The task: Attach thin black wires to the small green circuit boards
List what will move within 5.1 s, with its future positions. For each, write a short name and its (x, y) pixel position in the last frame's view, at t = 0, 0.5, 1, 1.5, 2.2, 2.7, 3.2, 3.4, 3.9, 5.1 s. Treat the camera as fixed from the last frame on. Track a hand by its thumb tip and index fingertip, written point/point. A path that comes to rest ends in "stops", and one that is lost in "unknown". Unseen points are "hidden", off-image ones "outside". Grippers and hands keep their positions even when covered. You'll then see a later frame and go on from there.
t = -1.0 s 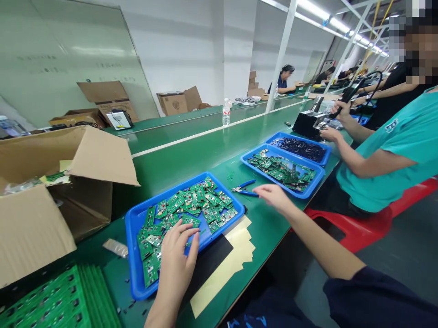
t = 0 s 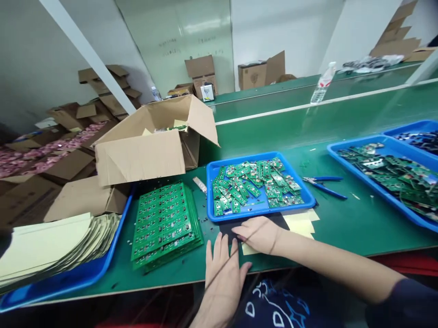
thin black strip: hidden hidden (272, 218) (398, 226) (266, 177) (261, 175) (263, 180) (255, 191) hidden hidden
small green circuit board: hidden hidden hidden hidden (226, 195) (233, 181) (250, 190) (249, 193) (248, 201) (254, 207)
left hand: (244, 259)/(236, 240) (238, 255)/(235, 241) (240, 244)/(234, 230) (240, 238)/(234, 231) (230, 195)/(230, 196) (238, 181)/(233, 183) (249, 194)/(246, 191) (251, 195)/(251, 198) (247, 190)/(246, 193) (249, 192)/(249, 197)
right hand: (239, 236)/(234, 232) (229, 230)/(223, 224) (289, 223)/(283, 224) (385, 224)/(397, 222) (269, 179)/(261, 176) (259, 184)/(260, 171) (261, 187)/(258, 176) (256, 197)/(250, 188) (258, 191)/(249, 183) (256, 190)/(255, 194)

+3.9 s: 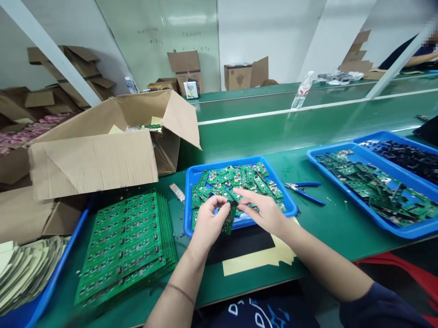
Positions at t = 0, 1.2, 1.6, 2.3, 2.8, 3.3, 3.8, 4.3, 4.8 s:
small green circuit board: (230, 217) (237, 225) (238, 225) (236, 223) (235, 222) (233, 221) (235, 221) stops
right hand: (241, 206)/(231, 196) (239, 205)/(238, 208) (237, 206)/(237, 209) (239, 206)/(235, 208) (239, 208)/(234, 207) (241, 206)/(236, 203) (242, 205)/(238, 207) stops

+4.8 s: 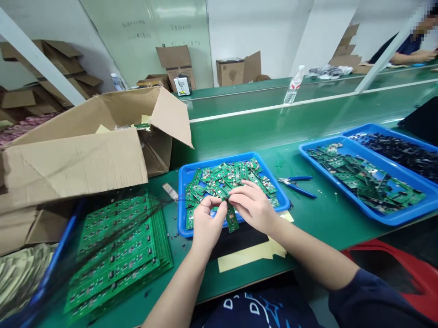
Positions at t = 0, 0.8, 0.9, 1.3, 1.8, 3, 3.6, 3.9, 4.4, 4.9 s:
thin black strip: hidden hidden hidden hidden hidden (237, 196) (240, 192) (246, 191) (237, 209) (247, 219)
small green circuit board: (231, 218) (231, 218) (231, 218) (228, 216) (237, 216) (232, 205) (225, 200) (213, 205) (229, 203) (230, 205)
left hand: (225, 204)/(223, 207) (224, 204)/(222, 208) (223, 203)/(221, 207) (220, 202)/(219, 205) (227, 207)/(227, 211) (229, 210)/(234, 213) (227, 204)/(226, 196) (211, 203)/(210, 197) (225, 204)/(230, 199) (231, 208)/(228, 200)
right hand: (234, 200)/(229, 204) (232, 200)/(230, 202) (233, 199)/(229, 200) (234, 200)/(232, 200) (238, 195)/(236, 197) (236, 200)/(239, 205) (235, 203)/(233, 206) (245, 181)/(252, 157) (236, 206)/(228, 199) (236, 209)/(230, 201)

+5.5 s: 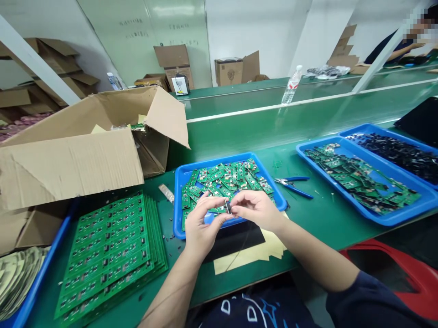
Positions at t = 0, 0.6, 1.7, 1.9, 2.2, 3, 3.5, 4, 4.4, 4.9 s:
thin black strip: hidden hidden hidden hidden hidden (242, 216) (240, 195) (238, 173) (237, 172) (239, 176)
small green circuit board: (227, 207) (232, 210) (226, 207) (224, 205) (221, 201) (227, 205) (222, 210) (224, 220) (225, 214) (230, 220)
left hand: (230, 214)/(226, 203) (234, 221)/(234, 209) (229, 214)/(229, 204) (224, 209)/(223, 200) (220, 205)/(218, 200) (225, 207)/(223, 204) (219, 202)/(226, 201) (221, 205)/(225, 211) (223, 203)/(226, 207) (230, 204)/(229, 204)
right hand: (230, 212)/(231, 211) (239, 206)/(234, 209) (238, 209)/(230, 199) (237, 206)/(232, 207) (234, 212)/(226, 204) (229, 208)/(231, 208) (241, 195)/(235, 180) (229, 206)/(253, 171) (227, 204)/(252, 165) (228, 208)/(254, 167)

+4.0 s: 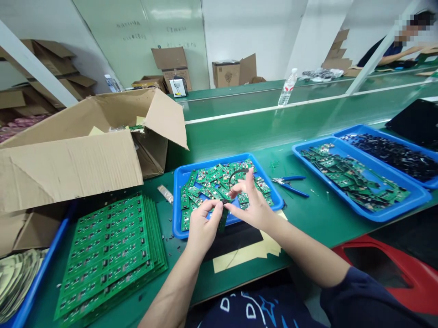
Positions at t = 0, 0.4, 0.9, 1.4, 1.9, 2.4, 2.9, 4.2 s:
thin black strip: (235, 173) (235, 172) (237, 175) (372, 158) (333, 169) (287, 181) (233, 195) hidden
left hand: (220, 204)/(223, 210) (221, 202)/(225, 206) (228, 203)/(227, 203) (222, 204)/(222, 197) (216, 212)/(220, 205) (217, 198)/(214, 201) (216, 195)/(216, 195) (225, 202)/(223, 198)
right hand: (228, 206)/(250, 170) (226, 203)/(249, 165) (227, 207)/(251, 167) (361, 173)/(385, 142) (337, 159)/(380, 124) (223, 197)/(240, 160) (238, 201)/(265, 186) (235, 202)/(227, 195)

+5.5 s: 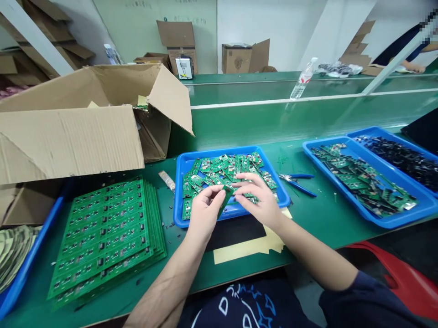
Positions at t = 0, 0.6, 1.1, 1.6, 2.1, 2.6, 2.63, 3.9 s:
thin black strip: hidden hidden hidden hidden hidden (241, 188) (241, 188) (254, 220)
small green circuit board: (224, 201) (232, 210) (233, 210) (233, 209) (220, 196) (236, 195) stops
left hand: (228, 192)/(224, 188) (232, 197)/(235, 199) (232, 198)/(238, 192) (229, 196)/(224, 211) (221, 190)/(227, 194) (235, 199)/(242, 192) (236, 200)/(244, 193) (232, 199)/(236, 190)
right hand: (241, 194)/(238, 195) (239, 197)/(236, 200) (239, 197)/(236, 200) (241, 193)/(237, 194) (284, 170)/(284, 161) (242, 190)/(243, 193) (242, 190)/(244, 193) (251, 191)/(238, 184)

